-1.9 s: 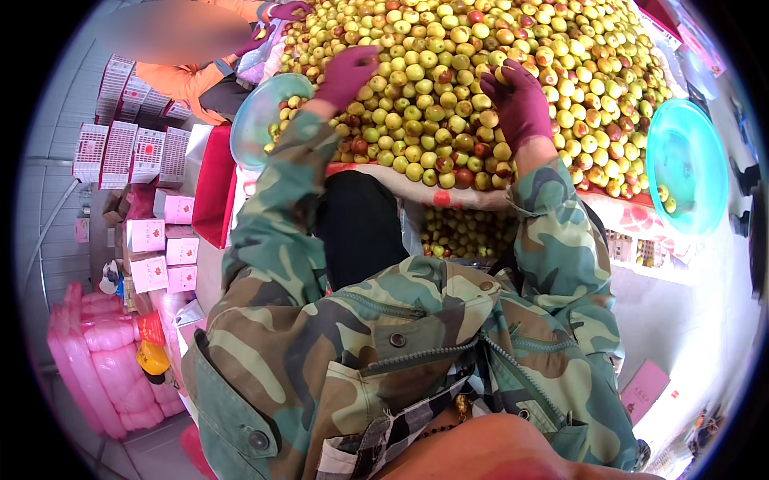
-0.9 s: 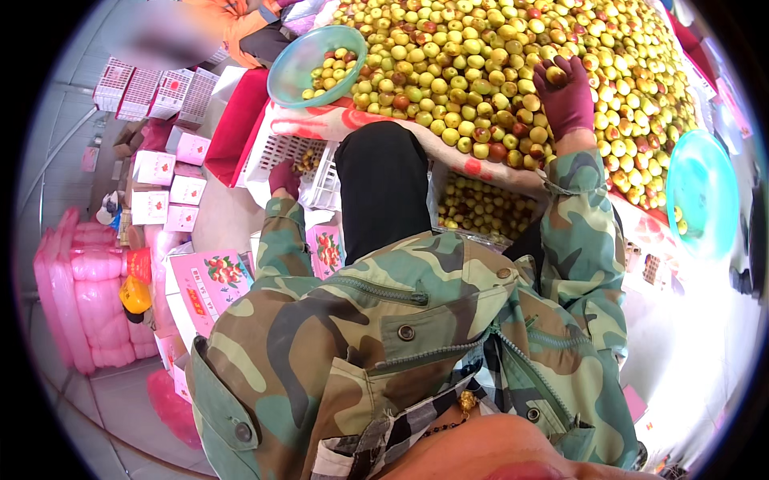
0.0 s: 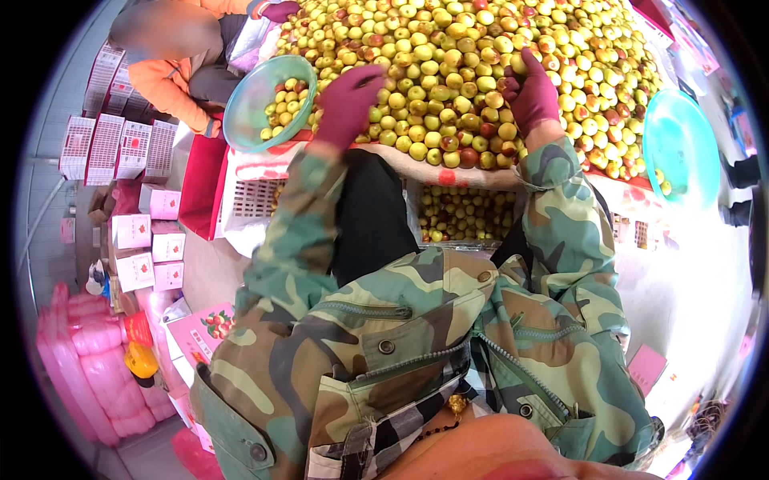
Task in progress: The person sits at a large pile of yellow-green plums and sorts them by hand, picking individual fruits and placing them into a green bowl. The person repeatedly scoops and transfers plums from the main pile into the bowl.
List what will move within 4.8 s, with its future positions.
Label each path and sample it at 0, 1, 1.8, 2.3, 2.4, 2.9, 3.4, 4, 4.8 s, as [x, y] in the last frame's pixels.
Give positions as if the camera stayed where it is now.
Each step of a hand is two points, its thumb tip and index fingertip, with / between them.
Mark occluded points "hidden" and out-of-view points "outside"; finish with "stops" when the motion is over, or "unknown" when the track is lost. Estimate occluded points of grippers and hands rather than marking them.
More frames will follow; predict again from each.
turquoise plastic bowl: [681, 151] [681, 151] [681, 151] [681, 151] [681, 151] [677, 144] [693, 170] [677, 150] [676, 149]
small handful of yellow-red plums: [513, 70] [482, 80] [614, 129] [659, 159] [666, 164] [657, 158] [694, 195] [650, 133] hidden
left hand: [378, 85]/[376, 73] [470, 78]/[467, 59] [402, 70]/[385, 56] [402, 69]/[381, 51] [414, 67]/[391, 49] [408, 70]/[385, 50] [408, 70]/[383, 50] [433, 79]/[413, 53] [509, 161]/[525, 134]
right hand: [523, 51]/[509, 58] [496, 50]/[467, 61] [489, 63]/[483, 52] [640, 90]/[646, 90] [669, 135]/[668, 139] [645, 176]/[648, 159] [689, 217]/[689, 205] [659, 188]/[659, 167] [625, 125]/[631, 115]

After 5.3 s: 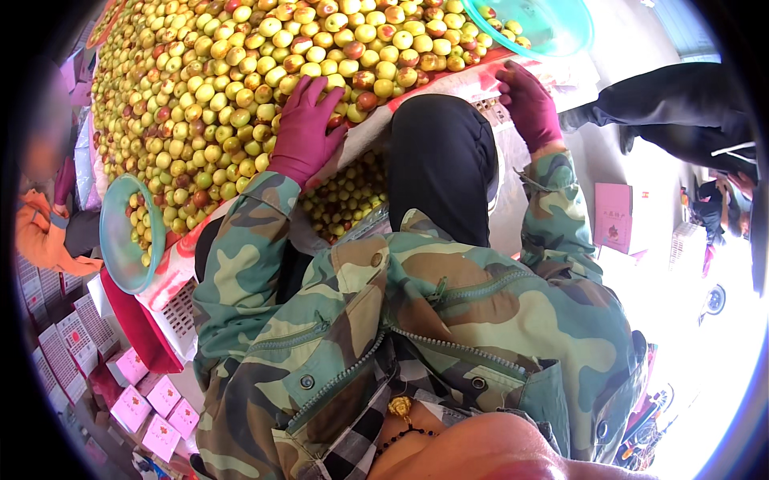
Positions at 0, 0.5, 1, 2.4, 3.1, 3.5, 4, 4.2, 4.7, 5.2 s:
yellow plum: hidden hidden hidden [267, 100] [243, 103] [252, 94] [220, 98] [188, 101] [141, 186] hidden
yellow plum with red blush: hidden hidden hidden hidden [340, 6] [264, 35] [199, 98] [170, 110] [136, 200] hidden
left hand: [343, 126]/[342, 90] [319, 104]/[312, 77] [223, 85]/[222, 74] [278, 104]/[275, 77] [261, 94]/[252, 77] [270, 87]/[246, 73] [205, 89]/[210, 77] [159, 110]/[166, 96] [126, 216]/[127, 204] [128, 210]/[129, 210]
right hand: [513, 79]/[506, 65] [540, 83]/[552, 84] [409, 47]/[409, 26] [305, 51]/[310, 33] [338, 6]/outside [266, 25]/[257, 35] [254, 35]/[256, 40] [266, 30]/[270, 31] [262, 43]/[263, 42] [265, 51]/[265, 47]

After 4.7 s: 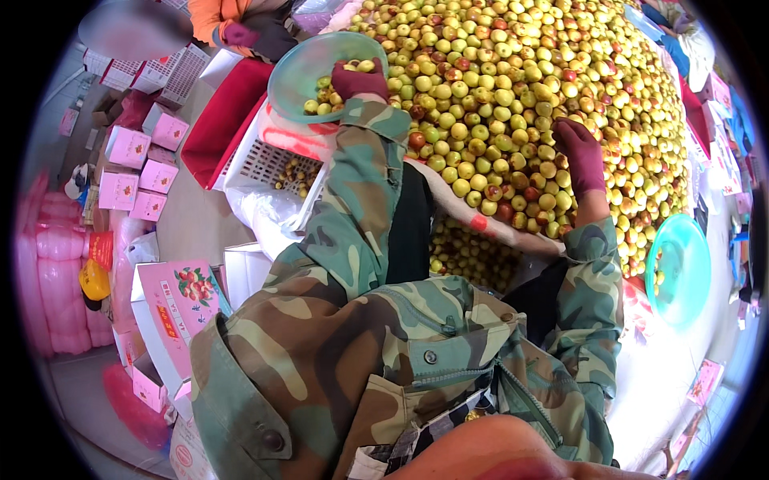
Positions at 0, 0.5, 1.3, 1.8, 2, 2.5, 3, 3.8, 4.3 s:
handful of yellow-orange plums: hidden hidden hidden hidden hidden hidden hidden [555, 129] [515, 136]
left hand: [331, 64]/[341, 59] [323, 61]/[320, 62] [309, 96]/[302, 81] [258, 174]/[255, 174] [268, 161]/[250, 157] [532, 125]/[539, 96] [543, 72]/[546, 47] [558, 139]/[557, 128] [522, 126]/[531, 125]
right hand: [557, 123]/[552, 117] [553, 128]/[549, 122] [548, 138]/[547, 129] [527, 143]/[530, 133] [505, 158]/[507, 148] [432, 231]/[425, 226] [492, 177]/[488, 165] [549, 142]/[560, 126] [608, 134]/[612, 115]

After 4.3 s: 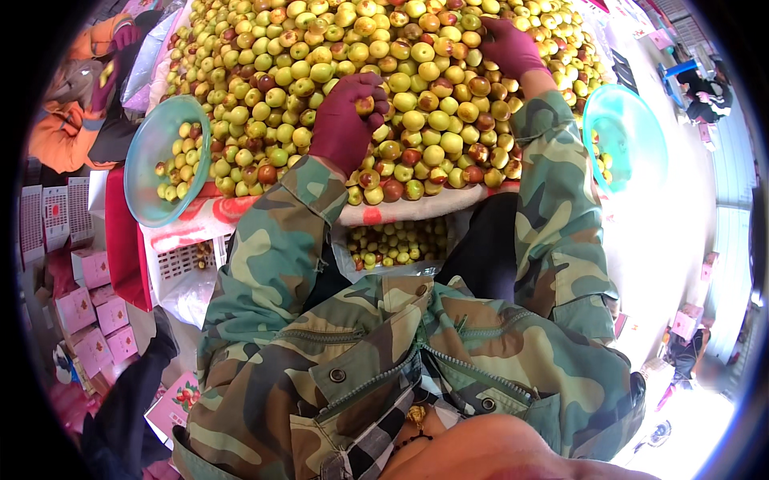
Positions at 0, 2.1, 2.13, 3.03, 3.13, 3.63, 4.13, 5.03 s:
handful of yellow-orange plums: [364, 104] [302, 76] [302, 78] [360, 86] [339, 84] [302, 84] hidden hidden
left hand: [366, 89]/[377, 81] [326, 77]/[293, 47] [327, 78]/[295, 48] [345, 55]/[381, 44] [342, 60]/[358, 40] [320, 64]/[291, 39] [158, 95]/[148, 92] [347, 117]/[327, 103]
right hand: [484, 38]/[479, 16] [463, 50]/[459, 27] [461, 61]/[456, 37] [461, 112]/[453, 86] [461, 102]/[450, 74] [434, 75]/[423, 63] [419, 120]/[418, 106] [385, 83]/[376, 69]

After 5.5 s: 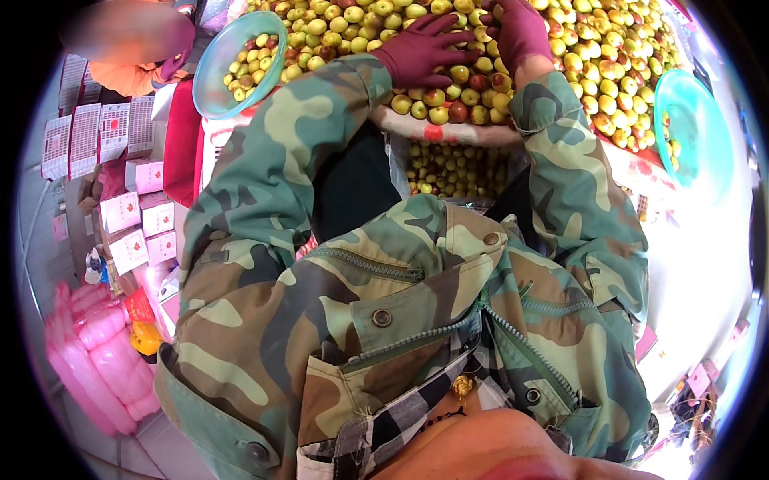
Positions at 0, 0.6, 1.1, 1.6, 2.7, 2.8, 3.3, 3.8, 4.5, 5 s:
handful of yellow-green plums: hidden hidden hidden [464, 28] [459, 39] [454, 42] [489, 19] [485, 19] [465, 17] [468, 10]
yellow-green plum: hidden hidden hidden hidden [409, 60] [403, 25] hidden hidden hidden hidden
left hand: [458, 70]/[480, 41] [411, 75]/[426, 69] [411, 51]/[419, 33] [391, 91]/[404, 73] [414, 69]/[399, 52] [422, 44]/[404, 29] [453, 99]/[441, 79] [445, 76]/[424, 59] [400, 82]/[395, 69] [399, 53]/[406, 43]
right hand: outside outside [448, 9]/[440, 8] outside/[447, 4] [443, 13]/[432, 14] [437, 7]/[423, 19] outside outside outside outside

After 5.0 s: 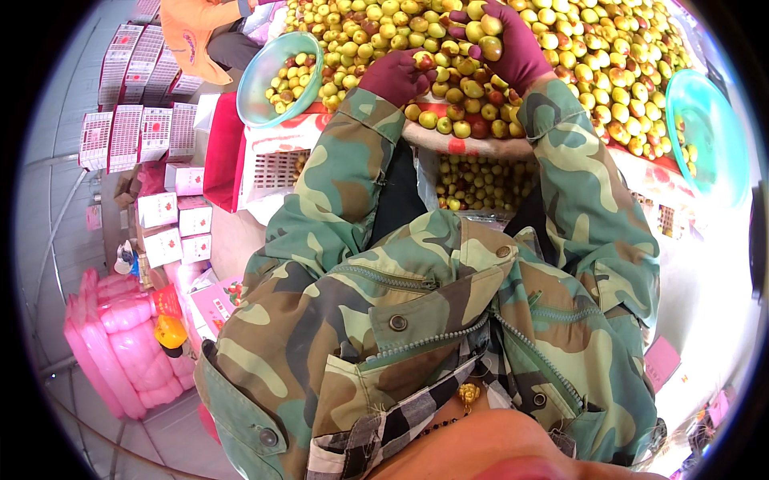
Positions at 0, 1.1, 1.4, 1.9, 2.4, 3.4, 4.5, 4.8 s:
handful of yellow-green plums: [484, 30] [492, 43] [457, 38] [293, 68] hidden hidden hidden hidden
left hand: [426, 72]/[432, 63] [465, 90]/[468, 70] [440, 42]/[447, 31] [282, 51]/[287, 46] [327, 49]/[317, 41] [397, 18]/[390, 8] [434, 21]/[421, 13] [389, 32]/[385, 28]
right hand: [492, 1]/outside [491, 14]/[490, 23] [446, 37]/[446, 19] [335, 43]/[331, 27] [462, 39]/[456, 40] [453, 54]/[460, 48] [480, 26]/[477, 26] [479, 22]/[473, 21]

